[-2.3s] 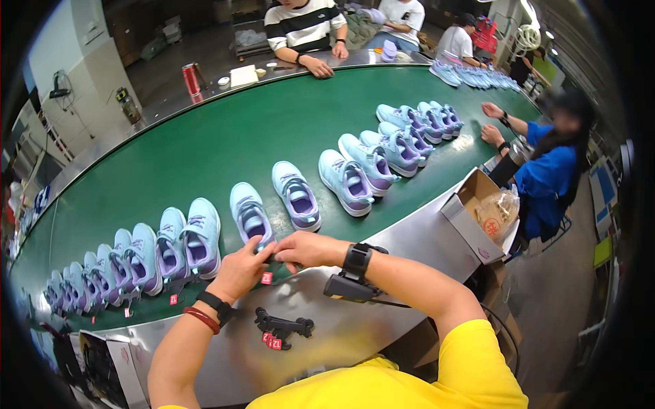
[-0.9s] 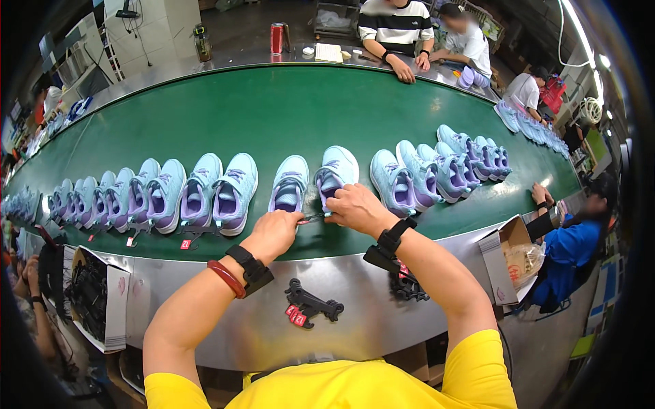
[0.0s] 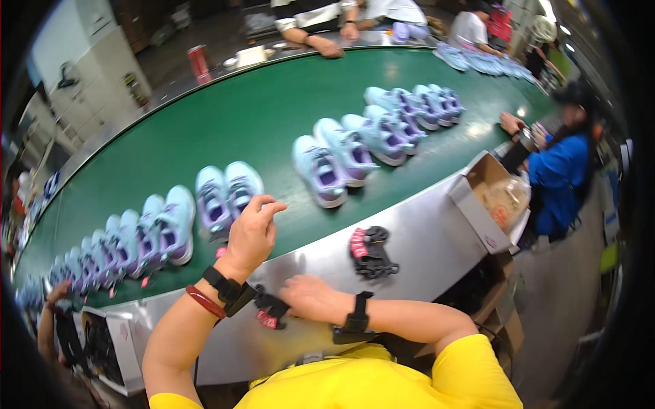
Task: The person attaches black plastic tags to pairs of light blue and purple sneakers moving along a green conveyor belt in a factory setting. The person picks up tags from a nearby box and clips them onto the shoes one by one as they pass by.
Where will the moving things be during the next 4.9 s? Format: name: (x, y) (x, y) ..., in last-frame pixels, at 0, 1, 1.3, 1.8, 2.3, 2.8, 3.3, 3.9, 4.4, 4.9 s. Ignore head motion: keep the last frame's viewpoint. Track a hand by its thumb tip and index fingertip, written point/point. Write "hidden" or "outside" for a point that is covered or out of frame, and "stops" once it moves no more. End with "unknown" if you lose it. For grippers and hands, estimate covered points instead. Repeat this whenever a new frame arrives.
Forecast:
light blue and purple sneaker: (319, 172) (288, 180) (300, 172) (298, 188) (290, 181) (291, 178) (283, 175) stops
light blue and purple sneaker: (344, 151) (344, 151) (344, 151) (331, 153) (327, 157) (329, 156) (320, 168) stops
light blue and purple sneaker: (377, 139) (377, 139) (377, 139) (377, 139) (377, 139) (377, 139) (377, 139) (362, 142) (362, 144) (366, 149)
black plastic hanger tag with red label: (273, 305) (347, 211) (348, 218) (316, 209) (319, 197) (320, 202) stops
black plastic hanger tag with red label: hidden hidden hidden hidden (318, 282) (318, 282) (318, 282) (387, 264) (414, 177) (399, 182)
left hand: (266, 221)/(278, 208) (314, 216)/(313, 208) (312, 211)/(311, 205) (293, 220)/(306, 202) (300, 214)/(307, 204) (308, 212)/(313, 206) (290, 184)/(304, 173) (382, 166)/(376, 151) (375, 182)/(377, 178) (372, 185)/(380, 167)
right hand: (290, 315)/(290, 301) (353, 221)/(342, 212) (345, 222)/(333, 218) (334, 189)/(332, 180) (335, 196)/(340, 185) (336, 198)/(335, 189) (337, 285)/(335, 270) (382, 273)/(387, 266) (413, 191)/(403, 181) (395, 183)/(385, 184)

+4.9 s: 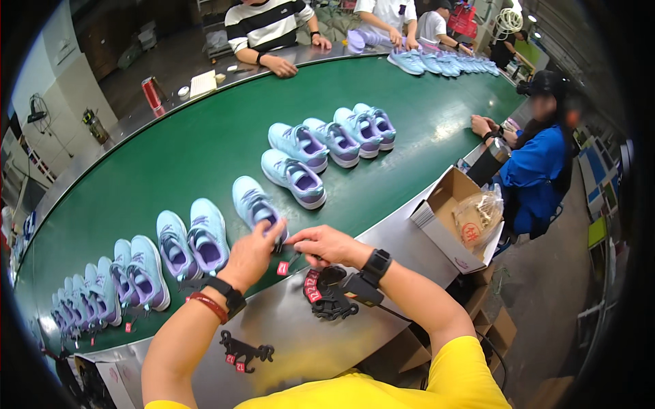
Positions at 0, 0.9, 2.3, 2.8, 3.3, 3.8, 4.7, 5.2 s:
light blue and purple sneaker: (258, 210) (251, 214) (231, 216) (223, 216) (228, 228) stops
light blue and purple sneaker: (294, 178) (290, 197) (253, 209) stops
light blue and purple sneaker: (298, 146) (298, 146) (299, 158) (292, 195) (294, 210) (292, 203) stops
light blue and purple sneaker: (332, 142) (332, 142) (324, 143) (322, 174) (324, 192) stops
black plastic hanger tag with red label: (287, 256) (278, 236) (256, 257) stops
black plastic hanger tag with red label: (246, 351) (246, 351) (246, 351) (246, 351) (274, 339) (286, 329) (346, 257) (329, 262)
left hand: (273, 248)/(280, 227) (265, 249)/(272, 240) (242, 263)/(248, 255) (238, 258)/(247, 247) (236, 245)/(249, 232) (296, 225)/(299, 219) (303, 246)/(303, 244) (298, 239)/(300, 234)
right hand: (296, 247)/(287, 246) (302, 233)/(305, 221) (309, 178)/(318, 166) (309, 216)/(318, 203) (294, 338)/(289, 324) (293, 332)/(292, 321) (344, 260)/(337, 248) (328, 259)/(319, 251)

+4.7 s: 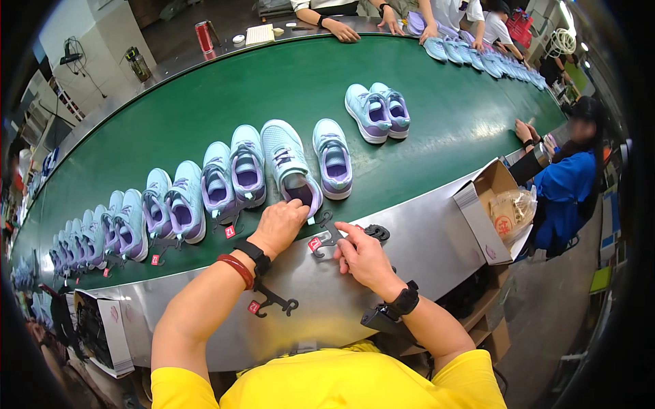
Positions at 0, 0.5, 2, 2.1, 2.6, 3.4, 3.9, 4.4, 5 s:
light blue and purple sneaker: (290, 169) (293, 167) (285, 171) (284, 171) (278, 169) (272, 168) (267, 174) stops
light blue and purple sneaker: (333, 158) (333, 158) (341, 153) (337, 153) (307, 170) stops
light blue and purple sneaker: (367, 112) (367, 112) (367, 112) (367, 112) (367, 112) (361, 151) (360, 155) (352, 153) (339, 155)
light blue and purple sneaker: (390, 110) (390, 110) (390, 110) (390, 110) (390, 110) (390, 139) (384, 151) stops
black plastic hanger tag with red label: (326, 237) (307, 239) (317, 196) (316, 196) (312, 208) stops
black plastic hanger tag with red label: (272, 299) (272, 299) (272, 299) (272, 299) (272, 299) (272, 299) (321, 278) (341, 275) (380, 214)
left hand: (301, 218)/(301, 216) (296, 209)/(299, 203) (299, 208)/(304, 205) (301, 208)/(302, 206) (287, 217)/(294, 212) (282, 217)/(293, 205) (334, 192)/(344, 182) (350, 187)/(352, 181) (351, 195)/(352, 190)
right hand: (341, 242)/(336, 226) (323, 237)/(315, 227) (341, 197)/(347, 185) (339, 200)/(343, 188) (344, 165)/(333, 145) (372, 191)/(371, 178) (325, 286)/(328, 274) (342, 284)/(335, 273) (377, 223)/(369, 207)

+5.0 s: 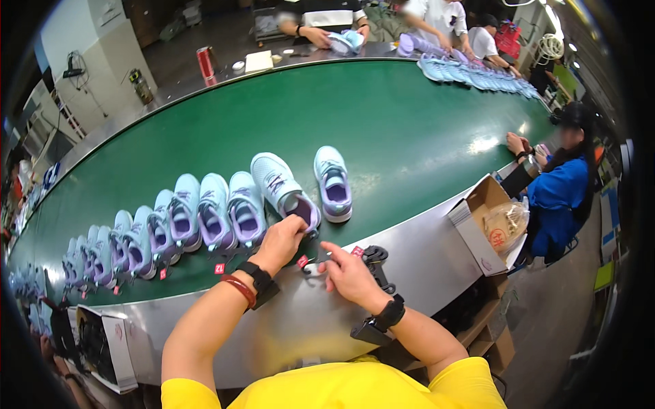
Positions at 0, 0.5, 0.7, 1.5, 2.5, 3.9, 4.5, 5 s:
light blue and purple sneaker: (285, 191) (278, 196) (276, 197) (285, 199) (279, 201) (269, 203) stops
light blue and purple sneaker: (333, 183) (333, 183) (333, 183) (325, 187) (312, 198) (302, 201) stops
black plastic hanger tag with red label: (316, 261) (320, 241) (316, 258) (311, 224) (301, 241) hidden hidden (297, 240)
bundle of black hanger tags with red labels: (374, 266) (374, 266) (374, 266) (374, 266) (374, 266) (459, 315) hidden hidden
left hand: (303, 232)/(304, 227) (301, 236)/(300, 229) (299, 237)/(299, 231) (299, 234)/(306, 224) (290, 242)/(298, 234) (300, 215)/(314, 200) (352, 192)/(352, 159) (348, 214)/(354, 206)
right hand: (329, 264)/(323, 245) (334, 255)/(331, 236) (329, 261)/(324, 244) (335, 219)/(331, 209) (329, 224)/(319, 210) (452, 318)/(461, 315) (437, 271)/(440, 259) (431, 267)/(433, 255)

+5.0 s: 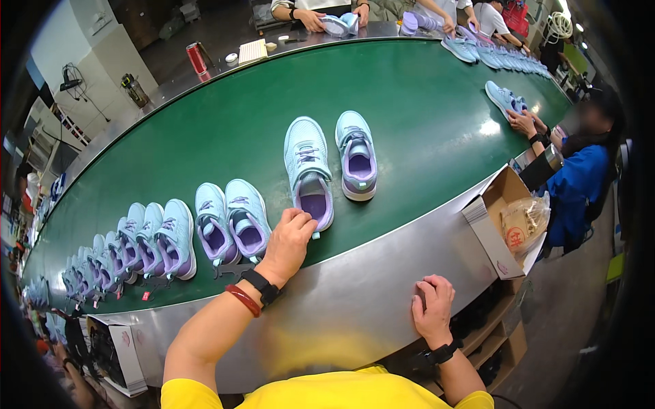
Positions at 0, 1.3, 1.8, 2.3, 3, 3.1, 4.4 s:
left hand: (307, 233)/(314, 222) (269, 360)/(254, 343) (275, 364)/(262, 344) (278, 363)/(270, 343) (304, 349)/(303, 338) (307, 347)/(308, 338) outside
right hand: (418, 299)/(422, 285) (315, 284)/(306, 275) (326, 284)/(317, 276) (344, 276)/(338, 274) (253, 354)/(231, 343) (248, 356)/(225, 346) outside

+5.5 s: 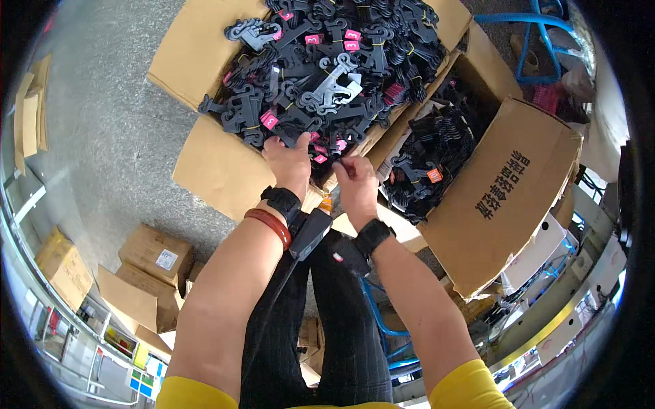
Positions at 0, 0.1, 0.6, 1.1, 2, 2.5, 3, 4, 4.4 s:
bunch of black hanger tags with pink labels: (295, 141) (299, 142) (308, 165) (308, 180) (283, 204) (274, 208) (281, 191) (268, 179) (252, 163)
black plastic hanger tag: (336, 158) (339, 163) (331, 188) (361, 178) hidden hidden hidden hidden hidden
banded bundle of black hanger tags: (332, 86) (332, 86) (332, 86) (332, 86) (332, 86) (332, 86) (332, 86) (332, 86) (329, 142)
left hand: (304, 136)/(278, 136) (312, 136)/(288, 138) (295, 149)/(288, 148) (306, 178)/(301, 170) (292, 201)/(289, 195) (286, 203)/(288, 195) (293, 181)/(296, 179) (282, 172)/(287, 173) (285, 171)/(267, 137)
right hand: (335, 165)/(343, 162) (341, 176)/(348, 174) (342, 195)/(345, 193) (367, 196)/(371, 195) (357, 130)/(381, 112) (351, 153)/(363, 161) (341, 170)/(346, 162) (322, 106)/(362, 67) (329, 159)/(359, 126)

